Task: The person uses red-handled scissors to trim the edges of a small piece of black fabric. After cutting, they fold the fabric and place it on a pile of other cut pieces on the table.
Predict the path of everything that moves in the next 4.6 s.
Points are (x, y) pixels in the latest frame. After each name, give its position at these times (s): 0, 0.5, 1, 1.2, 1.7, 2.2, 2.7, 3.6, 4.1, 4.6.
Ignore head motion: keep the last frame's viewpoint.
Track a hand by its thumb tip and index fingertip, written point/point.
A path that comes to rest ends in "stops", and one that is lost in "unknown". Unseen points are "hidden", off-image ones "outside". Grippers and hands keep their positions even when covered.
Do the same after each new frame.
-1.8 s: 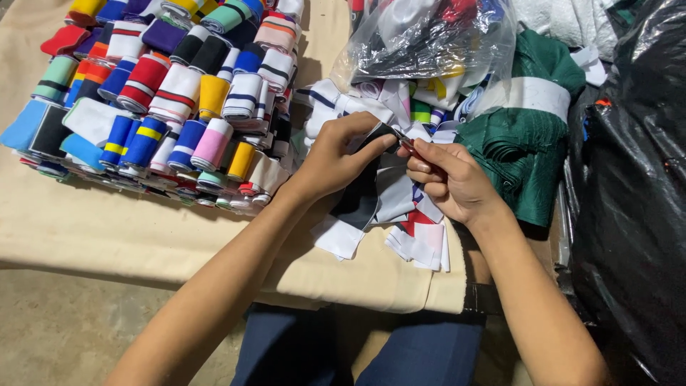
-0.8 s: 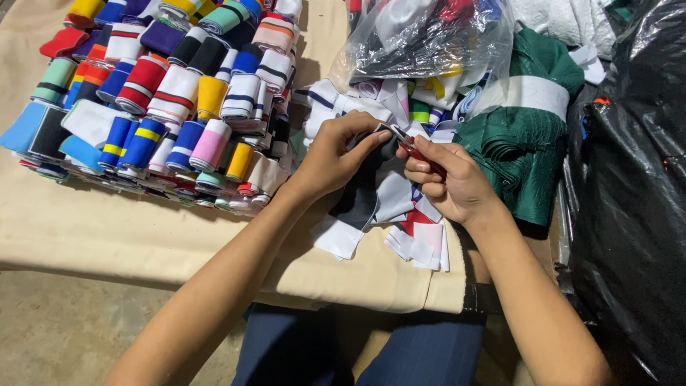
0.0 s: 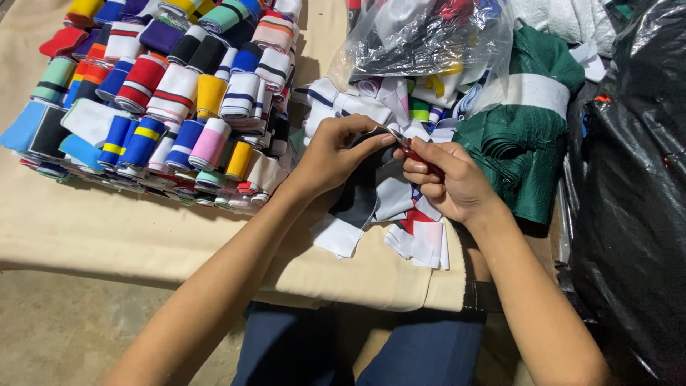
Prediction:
right hand: (413, 133)/(419, 160) (412, 134)/(422, 160) (412, 133)/(423, 161) (413, 133)/(426, 162) (412, 136)/(418, 163) (414, 138)/(413, 164) (409, 140)/(419, 166) (416, 137)/(404, 158) stops

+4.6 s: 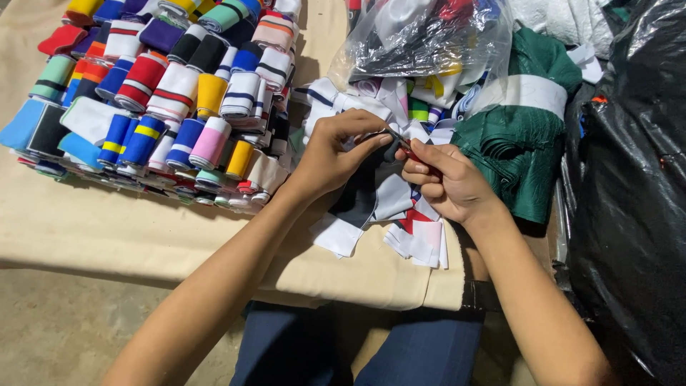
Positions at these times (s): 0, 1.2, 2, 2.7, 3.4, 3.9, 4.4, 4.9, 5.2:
right hand: (414, 137)/(401, 158) (414, 135)/(418, 161) (410, 140)/(404, 164) (409, 137)/(411, 163) (410, 135)/(421, 162) (411, 138)/(413, 163) (412, 139)/(405, 162) (413, 139)/(410, 163) (412, 138)/(417, 164)

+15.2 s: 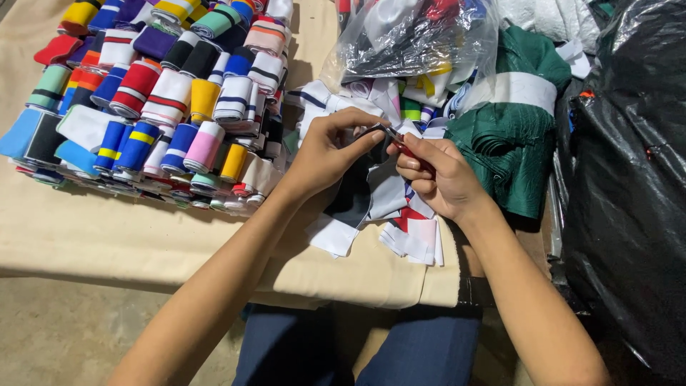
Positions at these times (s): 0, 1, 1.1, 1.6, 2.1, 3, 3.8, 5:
left hand: (384, 135)/(389, 119) (380, 141)/(385, 133) stops

